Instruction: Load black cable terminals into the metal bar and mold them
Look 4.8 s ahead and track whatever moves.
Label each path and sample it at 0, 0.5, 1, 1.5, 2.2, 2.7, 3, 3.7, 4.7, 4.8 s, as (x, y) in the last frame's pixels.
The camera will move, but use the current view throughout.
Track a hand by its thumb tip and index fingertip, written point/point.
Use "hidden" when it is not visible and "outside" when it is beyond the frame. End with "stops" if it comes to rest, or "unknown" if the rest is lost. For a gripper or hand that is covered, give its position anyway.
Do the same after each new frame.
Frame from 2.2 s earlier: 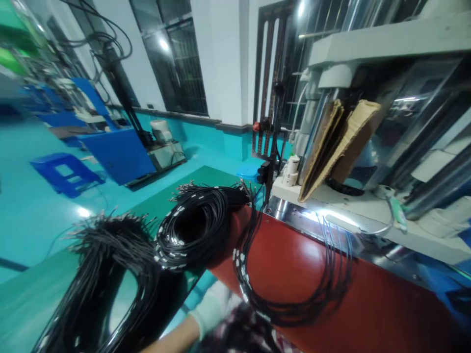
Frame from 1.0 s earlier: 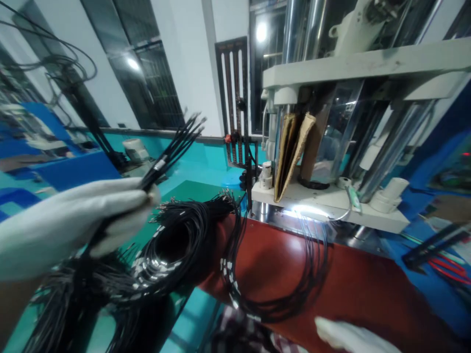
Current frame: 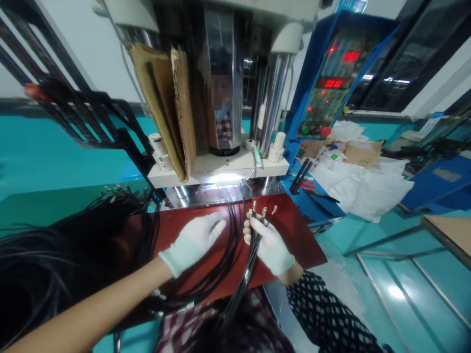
black cable bundle with bare metal terminals: (247, 275) (252, 275) (248, 280) (243, 284) (237, 285) (237, 286) (236, 291) (238, 288) (235, 284) (234, 284)
slotted metal bar: hidden hidden hidden (190, 242) (215, 228) (214, 230) (215, 229) (214, 213) (207, 234) (207, 234)
left hand: (225, 222)/(220, 235) (241, 298)/(225, 304) (226, 204)/(222, 203) (202, 213)/(209, 232) (222, 208)/(222, 224) (217, 210)/(220, 228) (219, 212)/(222, 231) (218, 217)/(210, 227) (215, 217)/(215, 236) (215, 218)/(214, 236)
right hand: (250, 219)/(248, 216) (248, 215)/(241, 219) (242, 229)/(239, 236) (240, 232)/(233, 246) (213, 254)/(220, 267) (213, 257)/(221, 271) (213, 258)/(220, 271) (224, 251)/(224, 256) (214, 252)/(213, 254) (213, 254)/(212, 256)

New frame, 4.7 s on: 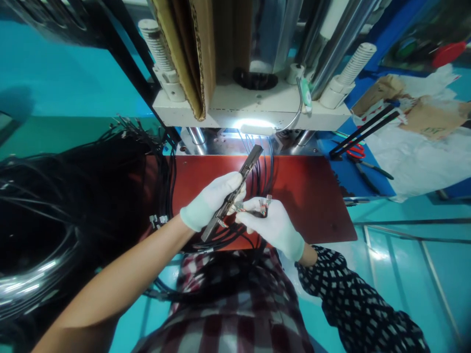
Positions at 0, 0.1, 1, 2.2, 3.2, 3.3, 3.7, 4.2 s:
black cable bundle with bare metal terminals: (260, 250) (259, 250) (251, 250) (253, 246) (254, 242) (253, 241) (255, 244) (245, 244)
right hand: (238, 213)/(236, 214) (237, 214)/(235, 215) (230, 212)/(240, 221) (236, 214)/(240, 205) (250, 220)/(259, 212) (255, 218)/(260, 213) (251, 215)/(245, 207) (231, 203)/(237, 214)

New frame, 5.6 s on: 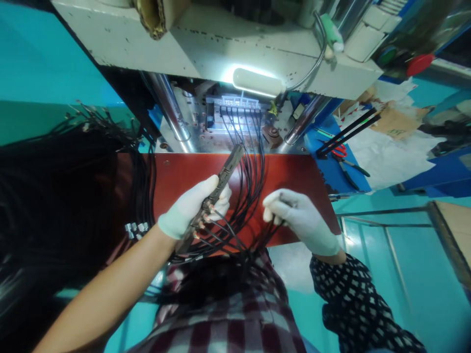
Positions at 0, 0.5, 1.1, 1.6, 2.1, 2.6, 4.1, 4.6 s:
black cable bundle with bare metal terminals: (247, 250) (240, 247) (237, 247) (239, 246) (240, 248) (242, 247) (242, 257) (245, 255)
slotted metal bar: (211, 199) (217, 203) (218, 203) (218, 203) (217, 206) (220, 208) (211, 211) (210, 214)
left hand: (219, 176)/(218, 200) (232, 187)/(228, 205) (232, 187)/(231, 201) (234, 187)/(233, 201) (235, 192)/(239, 208) (239, 196)/(228, 207) (237, 199)/(229, 209) (234, 199)/(224, 212)
right hand: (266, 200)/(260, 203) (239, 210)/(245, 205) (229, 201)/(236, 214) (242, 195)/(236, 203) (233, 204)/(244, 217) (234, 204)/(238, 211) (240, 202)/(244, 216) (247, 218)/(246, 203)

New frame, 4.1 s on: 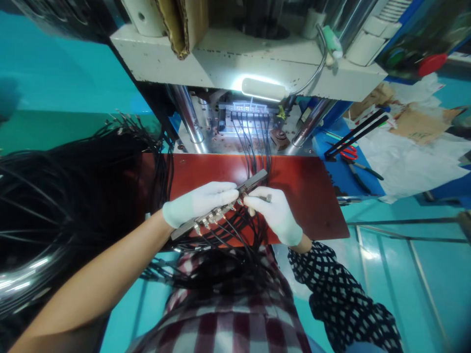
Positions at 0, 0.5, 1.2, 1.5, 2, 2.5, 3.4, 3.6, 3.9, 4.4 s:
black cable bundle with bare metal terminals: (247, 247) (249, 246) (241, 250) (243, 241) (239, 236) (240, 235) (233, 238) (232, 240) (226, 245) (221, 248)
left hand: (243, 194)/(236, 204) (240, 194)/(232, 207) (230, 192)/(231, 207) (238, 192)/(240, 204) (242, 197)/(230, 205) (242, 193)/(229, 204) (241, 190)/(229, 203) stops
right hand: (246, 197)/(249, 210) (252, 213)/(252, 200) (277, 199)/(265, 213) (252, 195)/(255, 201) (251, 191)/(256, 198) (255, 192)/(254, 198) (250, 200)/(250, 193) (248, 200)/(248, 202) (236, 213)/(237, 211) (230, 217)/(231, 212)

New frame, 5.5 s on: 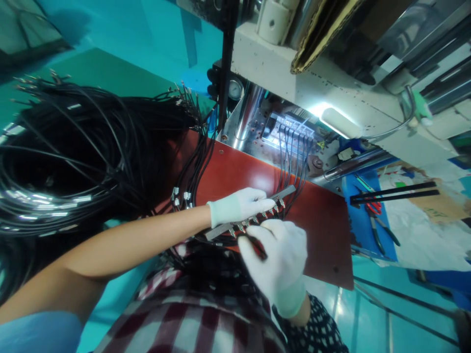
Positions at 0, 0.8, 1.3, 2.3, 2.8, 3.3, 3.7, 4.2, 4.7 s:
black cable bundle with bare metal terminals: (247, 257) (283, 268) (297, 277) (291, 240) (291, 240) (291, 240) (291, 240) (291, 240) (292, 252)
slotted metal bar: (251, 212) (264, 217) (307, 232) (286, 205) (286, 205) (286, 205) (286, 205) (286, 205) (291, 203)
black cable bundle with molded plugs: (291, 179) (291, 179) (264, 222) (266, 210) (272, 211) (274, 238) (235, 195) (232, 205) (232, 205)
slotted metal bar: (296, 125) (296, 125) (296, 125) hidden hidden (287, 162) (274, 164) (294, 178) (289, 175)
left hand: (279, 203)/(262, 211) (298, 212)/(274, 214) (300, 156)/(294, 166) (297, 163)/(301, 169) (306, 162)/(308, 167) (284, 199)/(290, 224) (230, 103)/(219, 107) (284, 178)/(281, 176) (288, 201)/(283, 202)
right hand: (244, 232)/(247, 231) (307, 208)/(299, 198) (335, 254)/(327, 244) unknown

